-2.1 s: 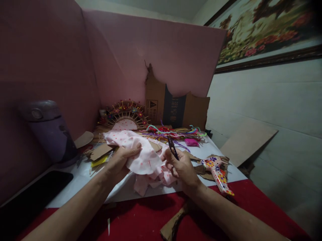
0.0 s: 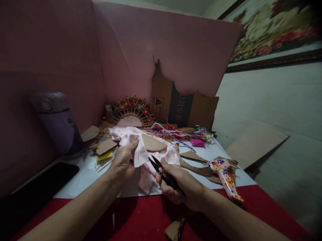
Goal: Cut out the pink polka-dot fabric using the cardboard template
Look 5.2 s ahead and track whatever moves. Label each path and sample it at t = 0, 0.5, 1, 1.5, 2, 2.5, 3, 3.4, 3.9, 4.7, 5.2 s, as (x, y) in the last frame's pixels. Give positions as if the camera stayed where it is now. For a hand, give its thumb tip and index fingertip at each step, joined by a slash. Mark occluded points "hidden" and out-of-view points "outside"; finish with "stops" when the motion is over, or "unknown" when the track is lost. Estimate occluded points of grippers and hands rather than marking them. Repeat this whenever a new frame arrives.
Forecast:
left hand: (141, 140)/(141, 139) (141, 140)/(141, 138) (143, 140)/(142, 140) (147, 141)/(144, 141) (147, 143)/(144, 143) (148, 144)/(147, 144) (150, 144)/(147, 143) (150, 144)/(148, 144) (152, 144)/(148, 147) stops

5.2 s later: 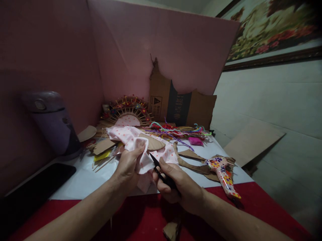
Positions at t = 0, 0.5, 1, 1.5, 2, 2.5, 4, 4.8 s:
left hand: (150, 144)/(148, 146) (150, 145)/(148, 147) (150, 145)/(148, 148) (150, 146)/(148, 148) (153, 148)/(149, 151) (153, 146)/(150, 152) (154, 144)/(149, 153) (149, 142)/(144, 146)
right hand: (159, 160)/(154, 179) (159, 159)/(155, 181) (159, 159)/(155, 180) (159, 160)/(155, 180) (160, 157)/(155, 180) (162, 157)/(155, 181) (157, 166)/(156, 184) (158, 162)/(154, 182)

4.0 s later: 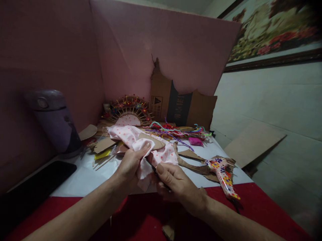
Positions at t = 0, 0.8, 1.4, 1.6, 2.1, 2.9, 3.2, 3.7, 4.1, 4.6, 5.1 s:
black thread snips: (158, 175) (159, 172) (162, 171) (165, 169) (174, 155) (172, 157) (170, 157) (161, 174) stops
left hand: (154, 143)/(149, 152) (150, 141)/(145, 145) (143, 139)/(140, 139) (141, 138)/(138, 138) (144, 140)/(142, 138) (151, 141)/(147, 142) (148, 142)/(144, 140) (141, 139)/(140, 136) (139, 137)/(137, 135) (137, 137)/(136, 135) (135, 136)/(133, 136)
right hand: (157, 165)/(156, 183) (158, 160)/(154, 181) (161, 156)/(156, 177) (165, 154)/(159, 172) (166, 152)/(168, 164) (157, 169)/(166, 164) (169, 152)/(163, 166) (163, 157)/(154, 182) (162, 158)/(153, 184) (162, 158)/(154, 183) (161, 157)/(155, 180)

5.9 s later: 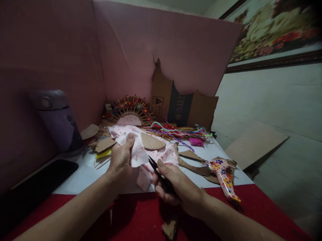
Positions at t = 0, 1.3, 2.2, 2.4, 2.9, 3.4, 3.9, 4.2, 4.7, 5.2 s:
left hand: (137, 136)/(135, 136) (141, 138)/(138, 137) (142, 137)/(138, 139) (142, 138)/(138, 139) (141, 137)/(138, 139) (142, 136)/(139, 138) (143, 138)/(140, 139) (144, 138)/(141, 141) (143, 138)/(141, 139) (146, 139)/(144, 141)

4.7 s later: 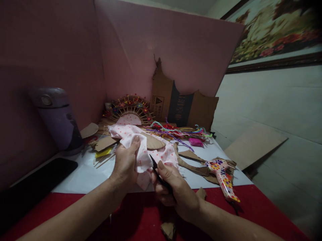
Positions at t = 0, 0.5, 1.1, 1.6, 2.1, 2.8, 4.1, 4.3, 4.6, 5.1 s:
left hand: (144, 138)/(142, 139) (146, 138)/(144, 140) (148, 138)/(147, 143) (149, 139)/(146, 143) (148, 139)/(146, 145) (153, 142)/(147, 148) (141, 137)/(139, 138) (139, 135)/(137, 138) stops
right hand: (159, 160)/(155, 180) (159, 161)/(155, 181) (158, 163)/(155, 183) (158, 163)/(154, 184) (157, 165)/(154, 185) (156, 167)/(156, 186) (157, 162)/(156, 182) (158, 159)/(156, 179) (161, 157)/(155, 178) (161, 156)/(156, 177)

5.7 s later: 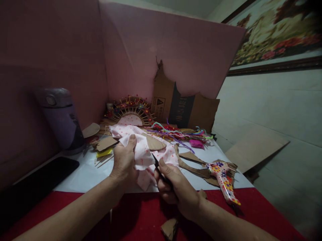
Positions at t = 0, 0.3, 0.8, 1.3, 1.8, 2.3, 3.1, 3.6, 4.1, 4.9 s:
black thread snips: (162, 172) (163, 172) (163, 172) (163, 172) (163, 173) (162, 173) (158, 174) (153, 173) (153, 175) (160, 174)
left hand: (138, 135)/(137, 139) (137, 135)/(136, 138) (140, 136)/(139, 139) (140, 136)/(139, 139) (143, 136)/(140, 138) (143, 135)/(141, 138) (145, 136)/(144, 139) (147, 139)/(146, 142) (143, 138)/(142, 141) (138, 135)/(137, 138)
right hand: (161, 157)/(158, 179) (162, 156)/(157, 178) (161, 157)/(157, 178) (162, 158)/(157, 179) (161, 160)/(156, 180) (162, 160)/(157, 181) (160, 165)/(157, 185) (157, 172)/(157, 191) (156, 173)/(155, 192) (159, 161)/(155, 182)

